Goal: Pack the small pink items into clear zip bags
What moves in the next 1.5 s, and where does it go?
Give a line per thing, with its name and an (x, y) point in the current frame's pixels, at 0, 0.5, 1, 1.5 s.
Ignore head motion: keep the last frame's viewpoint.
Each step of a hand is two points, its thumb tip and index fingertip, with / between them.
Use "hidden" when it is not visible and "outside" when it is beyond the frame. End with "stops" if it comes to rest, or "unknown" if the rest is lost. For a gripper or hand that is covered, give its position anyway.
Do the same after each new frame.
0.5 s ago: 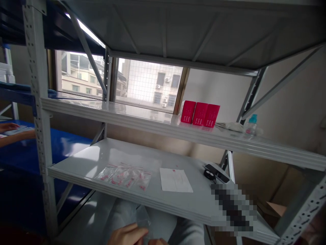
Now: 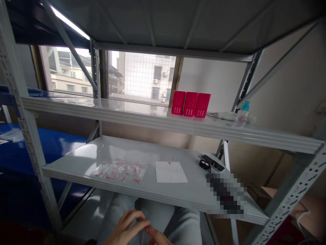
clear zip bag: (144, 236) (151, 242) (163, 172) (165, 173)
left hand: outside/(150, 225) outside/(158, 232) (161, 162)/(164, 160) (164, 166)/(167, 163)

